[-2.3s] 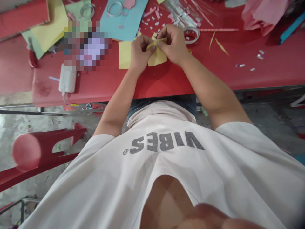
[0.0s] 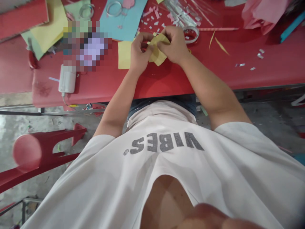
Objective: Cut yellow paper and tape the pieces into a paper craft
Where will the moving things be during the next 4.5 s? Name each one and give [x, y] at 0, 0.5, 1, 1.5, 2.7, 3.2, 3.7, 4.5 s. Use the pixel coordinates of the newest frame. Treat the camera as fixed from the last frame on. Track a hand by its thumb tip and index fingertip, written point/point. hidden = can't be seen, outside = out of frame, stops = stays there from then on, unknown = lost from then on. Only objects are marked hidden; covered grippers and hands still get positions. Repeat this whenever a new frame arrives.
left hand: [153, 49]/[153, 38] [154, 45]/[149, 42] [154, 47]/[151, 47] [150, 51]/[152, 47] [149, 49]/[153, 47] [152, 44]/[151, 51] [153, 43]/[151, 49] [151, 37]/[151, 43]

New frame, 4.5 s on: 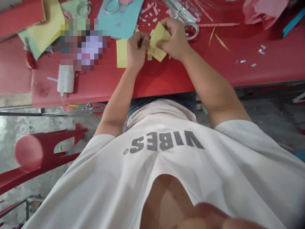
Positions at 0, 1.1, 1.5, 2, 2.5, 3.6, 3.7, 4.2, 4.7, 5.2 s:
small yellow paper piece: [158, 42] [157, 46] [156, 46] [155, 48] [155, 47] [156, 39] [156, 38] [154, 43] stops
left hand: [150, 35]/[149, 41] [146, 45]/[148, 36] [152, 42]/[150, 42] [152, 41]/[150, 42] [148, 38]/[148, 45] [152, 41]/[149, 42] [152, 41]/[148, 40] [155, 44]/[149, 43] [152, 40]/[149, 44] unknown
right hand: [162, 46]/[161, 36] [159, 48]/[158, 39] [159, 47]/[156, 39] [158, 43]/[156, 41] [157, 37]/[157, 43] [158, 23]/[164, 37] [159, 22]/[165, 37] [155, 27]/[162, 40] [154, 32]/[160, 41] [156, 35]/[154, 30]

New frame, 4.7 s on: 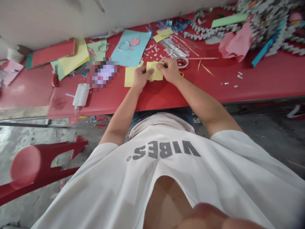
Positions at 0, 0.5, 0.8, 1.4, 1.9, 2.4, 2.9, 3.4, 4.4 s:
right hand: [155, 64]/[160, 69] [157, 67]/[156, 63] [157, 66]/[156, 66] [156, 68]/[157, 67] [154, 67]/[156, 67] [152, 69]/[157, 69] [150, 69]/[156, 68] [151, 68]/[158, 69] [157, 65]/[157, 65]

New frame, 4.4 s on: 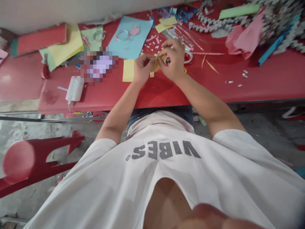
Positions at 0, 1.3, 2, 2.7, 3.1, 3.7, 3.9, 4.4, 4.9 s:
small yellow paper piece: [158, 63] [162, 32] [160, 31] [161, 34] stops
left hand: [156, 57]/[153, 60] [157, 40]/[159, 39] [158, 40]/[159, 43] [158, 38]/[158, 46] [158, 38]/[158, 46] [157, 43]/[159, 44] stops
right hand: [158, 59]/[159, 58] [161, 46]/[159, 43] [162, 43]/[159, 40] [162, 42]/[159, 46] [162, 43]/[160, 47] [161, 41]/[159, 43] [161, 44]/[160, 48] [160, 41]/[161, 45] [159, 40]/[160, 48]

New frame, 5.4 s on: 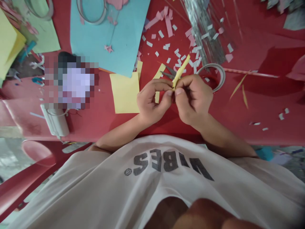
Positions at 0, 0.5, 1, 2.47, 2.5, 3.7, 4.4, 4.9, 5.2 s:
small yellow paper piece: [180, 73] [181, 69] [178, 66] [174, 69] [174, 69] [175, 68] [179, 67] [184, 66] [186, 66]
left hand: [172, 93]/[170, 92] [171, 89]/[171, 87] [171, 89]/[169, 77] [171, 88]/[167, 89] [171, 88]/[167, 89] [164, 86]/[165, 87] [172, 85]/[169, 83] [168, 82]/[167, 79] [168, 88]/[166, 73]
right hand: [178, 92]/[175, 91] [177, 87]/[176, 88] [178, 89]/[174, 86] [175, 90]/[174, 88] [174, 90]/[174, 88] [176, 88]/[174, 87] [180, 88]/[172, 84] [177, 76]/[211, 39] [178, 73]/[197, 53]

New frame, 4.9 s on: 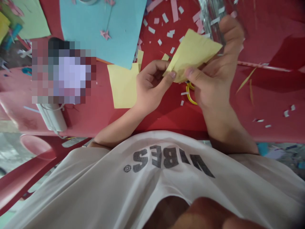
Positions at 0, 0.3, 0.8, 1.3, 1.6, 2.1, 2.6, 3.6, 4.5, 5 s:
small yellow paper piece: [192, 55] [193, 56] [184, 55] [176, 51] [185, 64] [188, 72] [187, 73] [179, 75] [181, 75] [180, 78]
left hand: [172, 75]/[170, 72] [171, 81]/[169, 64] [164, 74]/[156, 56] [165, 69]/[153, 49] [176, 74]/[166, 59] [174, 69]/[171, 70] [174, 75]/[173, 69] [175, 79]/[172, 65] [176, 82]/[179, 71] [175, 78]/[172, 70]
right hand: [182, 68]/[226, 21] [183, 64]/[207, 40] [186, 77]/[193, 48] [192, 80]/[190, 54] [191, 81]/[196, 49] [188, 84]/[191, 55] [182, 80]/[187, 61] [171, 79]/[182, 72] [170, 83]/[185, 64] unknown

